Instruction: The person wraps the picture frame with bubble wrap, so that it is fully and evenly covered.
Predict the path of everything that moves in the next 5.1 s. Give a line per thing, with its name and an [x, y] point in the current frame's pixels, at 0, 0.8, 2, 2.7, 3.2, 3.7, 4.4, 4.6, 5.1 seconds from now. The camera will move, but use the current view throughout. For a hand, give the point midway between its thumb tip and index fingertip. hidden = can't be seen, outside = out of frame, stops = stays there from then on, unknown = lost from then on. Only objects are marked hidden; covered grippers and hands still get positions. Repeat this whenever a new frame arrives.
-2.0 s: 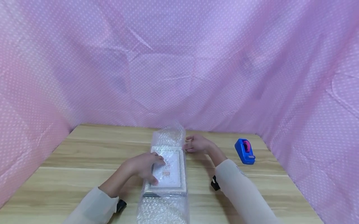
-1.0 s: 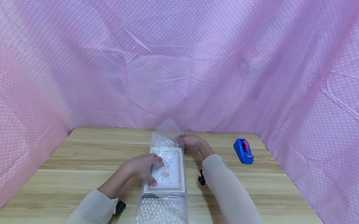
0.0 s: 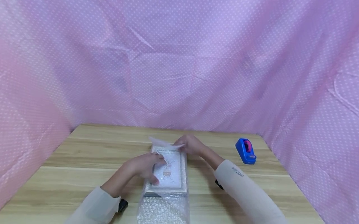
left hand: [160, 176] [160, 175] [159, 175] [156, 154] [160, 159] [160, 161] stops
right hand: [174, 151] [176, 161] [169, 173] [169, 174] [169, 174] [169, 170] [166, 174] stops

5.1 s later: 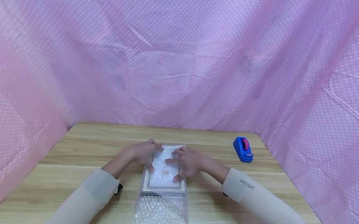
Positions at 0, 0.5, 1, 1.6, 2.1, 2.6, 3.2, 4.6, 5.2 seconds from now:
bubble wrap sheet: [164, 178] [164, 178] [164, 178] [164, 177] [164, 177] [164, 177] [166, 176] [166, 169] [165, 169]
left hand: [158, 161] [158, 162] [159, 162] [148, 161] [137, 195] [141, 207] [147, 199] [155, 178] [155, 173]
right hand: [167, 172] [165, 171] [164, 172] [164, 172] [164, 171] [164, 171] [164, 171] [166, 168] [169, 160]

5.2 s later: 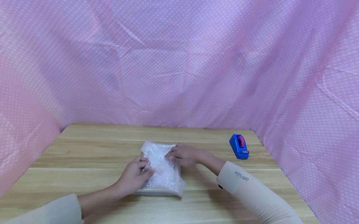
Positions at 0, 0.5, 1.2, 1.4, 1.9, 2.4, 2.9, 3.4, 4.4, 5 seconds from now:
left hand: [151, 174] [149, 175] [153, 175] [153, 174] [154, 169] [154, 169] [157, 163] stops
right hand: [165, 160] [166, 170] [166, 172] [166, 172] [166, 171] [165, 174] [164, 175] [165, 173] [163, 171] [163, 169]

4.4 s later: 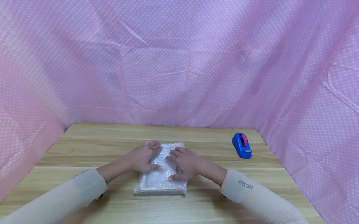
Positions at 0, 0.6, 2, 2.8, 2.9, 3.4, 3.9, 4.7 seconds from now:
white picture frame: [164, 167] [164, 165] [179, 157] [179, 157] [179, 157] hidden hidden [179, 157]
bubble wrap sheet: [163, 167] [164, 166] [179, 157] [179, 157] [179, 157] hidden hidden [179, 157]
left hand: [160, 160] [160, 161] [176, 153] stops
right hand: [165, 170] [165, 168] [182, 158] [194, 149] [203, 144] [250, 142] [248, 149] [248, 149]

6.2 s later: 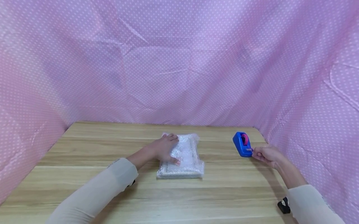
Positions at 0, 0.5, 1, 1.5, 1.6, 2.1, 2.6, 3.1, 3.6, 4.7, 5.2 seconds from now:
piece of clear tape: [251, 151] [252, 151] [251, 151] [251, 151] [251, 151] [251, 150] [251, 150] [250, 151] [228, 148] [205, 151] [204, 148]
right hand: [255, 154] [253, 155] [253, 156] [254, 157] [255, 156] [253, 155] [255, 156] [253, 155] [230, 151] [206, 154] [204, 150]

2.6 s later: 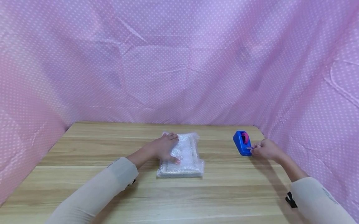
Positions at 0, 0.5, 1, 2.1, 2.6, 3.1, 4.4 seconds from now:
piece of clear tape: [251, 149] [250, 149] [228, 147] [205, 150] [204, 147] [197, 142] [186, 142]
right hand: [255, 154] [253, 154] [230, 150] [206, 153] [204, 149] [197, 144] [187, 142]

